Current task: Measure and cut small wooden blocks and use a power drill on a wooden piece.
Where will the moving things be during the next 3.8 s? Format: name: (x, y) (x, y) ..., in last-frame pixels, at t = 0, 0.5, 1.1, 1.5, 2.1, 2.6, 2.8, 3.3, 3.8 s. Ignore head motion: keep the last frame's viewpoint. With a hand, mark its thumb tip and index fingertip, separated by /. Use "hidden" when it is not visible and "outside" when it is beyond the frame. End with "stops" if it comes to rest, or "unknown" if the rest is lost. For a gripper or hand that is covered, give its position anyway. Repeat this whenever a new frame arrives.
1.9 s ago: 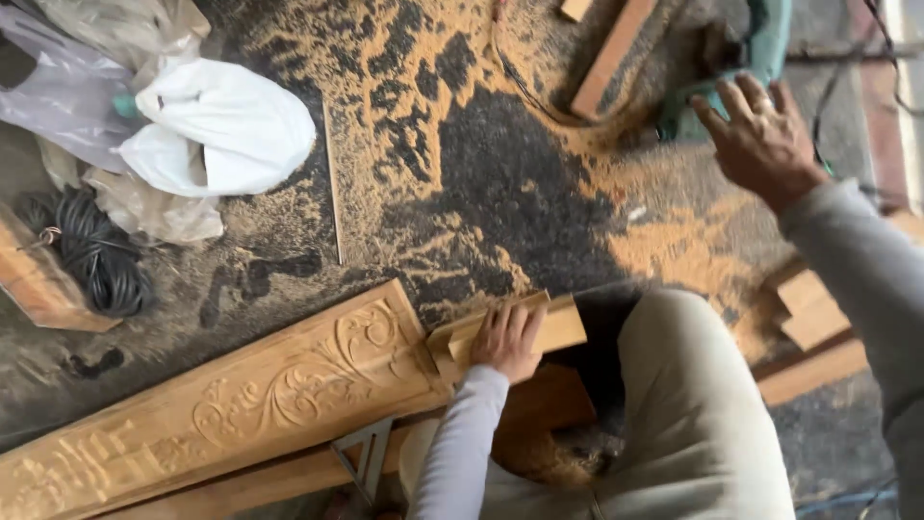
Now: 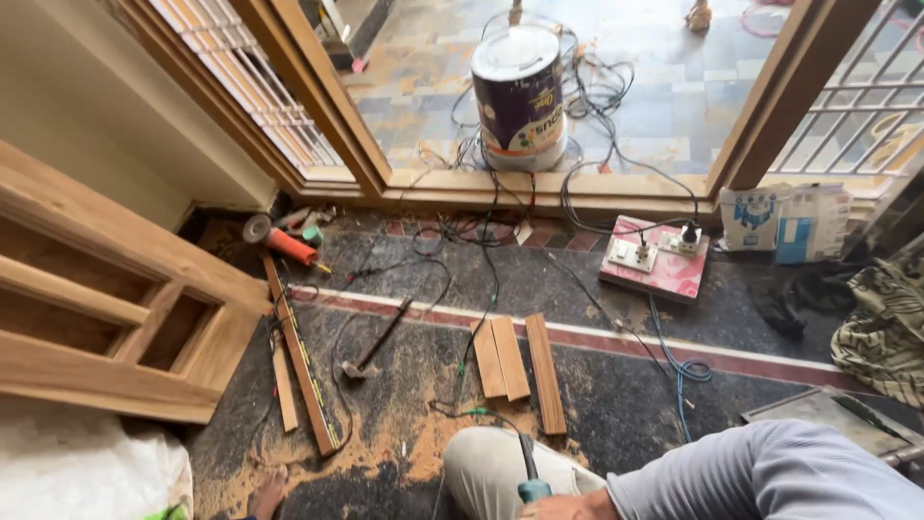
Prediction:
teal electric drill: (534, 494) (535, 503) (531, 499) outside outside (509, 507) (505, 511) (520, 517) outside
short dark driver bit: hidden hidden hidden hidden (425, 497) (384, 463) stops
left hand: (367, 512)/(363, 490) (448, 346)/(453, 304) unknown
right hand: outside outside outside outside outside/(524, 508) outside/(507, 478) outside/(501, 481) outside/(516, 491) outside/(526, 500)

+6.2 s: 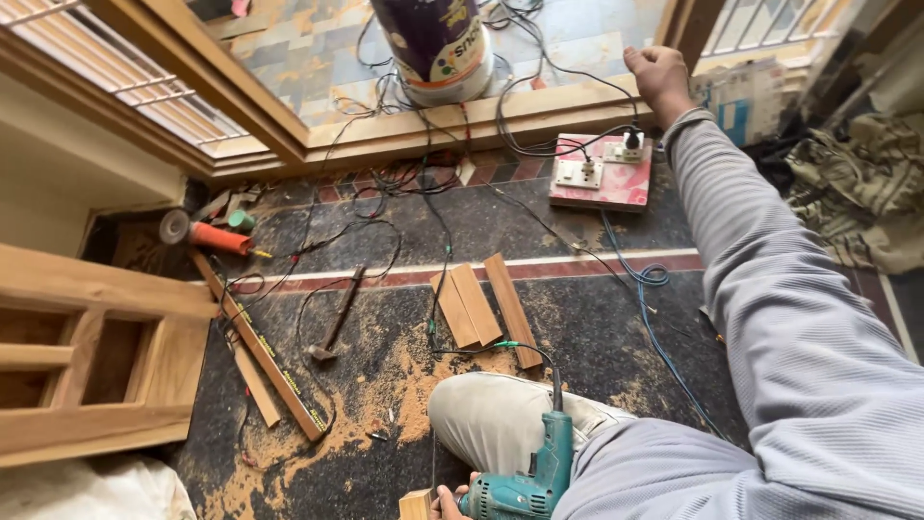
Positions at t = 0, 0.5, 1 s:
right hand: (625, 48)/(632, 61) (596, 131)/(606, 123) (543, 498)/(489, 476)

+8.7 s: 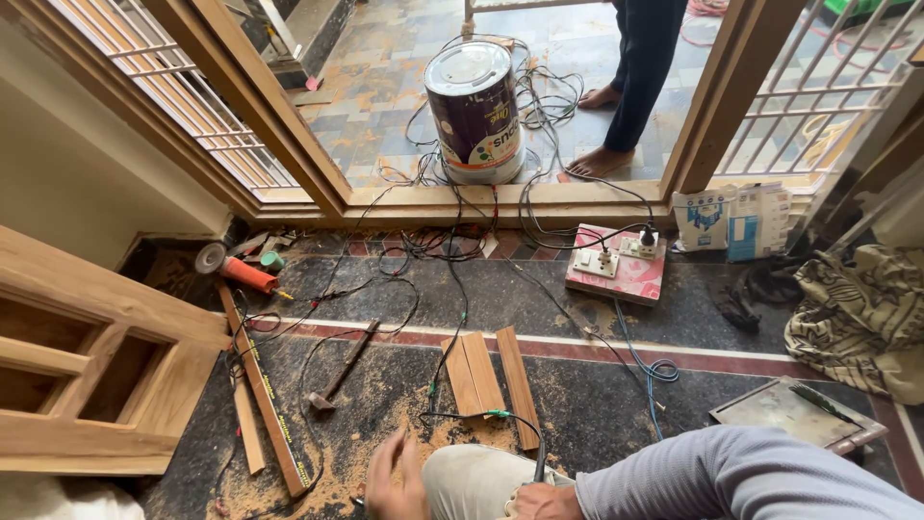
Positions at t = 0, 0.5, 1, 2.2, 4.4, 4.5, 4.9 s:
teal electric drill: hidden hidden hidden outside (597, 514) outside outside
long twist drill bit: hidden hidden (564, 162) outside hidden hidden outside
left hand: (411, 448)/(400, 438) (555, 217)/(542, 179) (544, 180)/(552, 160) outside unknown
right hand: outside/(530, 515) outside unknown

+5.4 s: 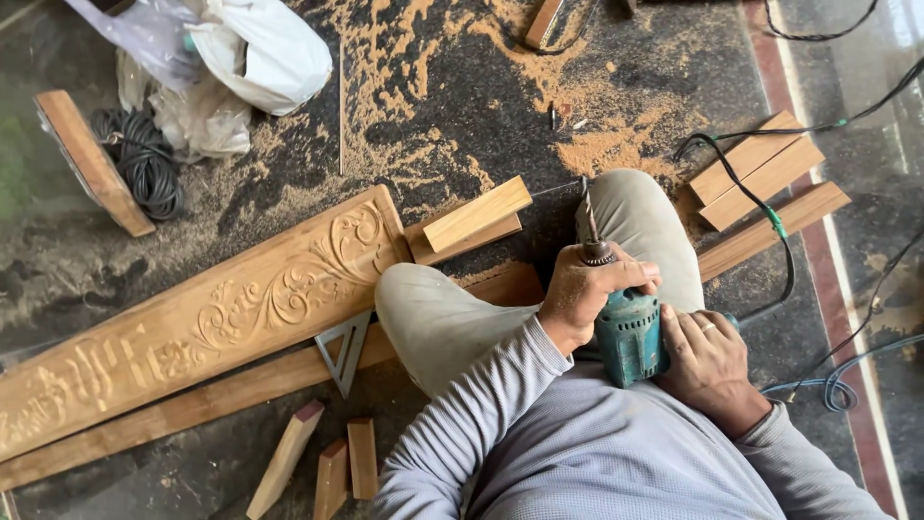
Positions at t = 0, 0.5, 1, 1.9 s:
teal electric drill: (630, 332) (625, 312) (615, 320) (608, 318)
long twist drill bit: (589, 211) (584, 189) (559, 208) (544, 218)
left hand: (649, 270)/(645, 278) (631, 240)/(623, 236) (611, 233)/(593, 236) (592, 243)/(570, 240)
right hand: (651, 352)/(664, 304) (644, 346)/(665, 290) (641, 352)/(644, 295) (650, 340)/(634, 292)

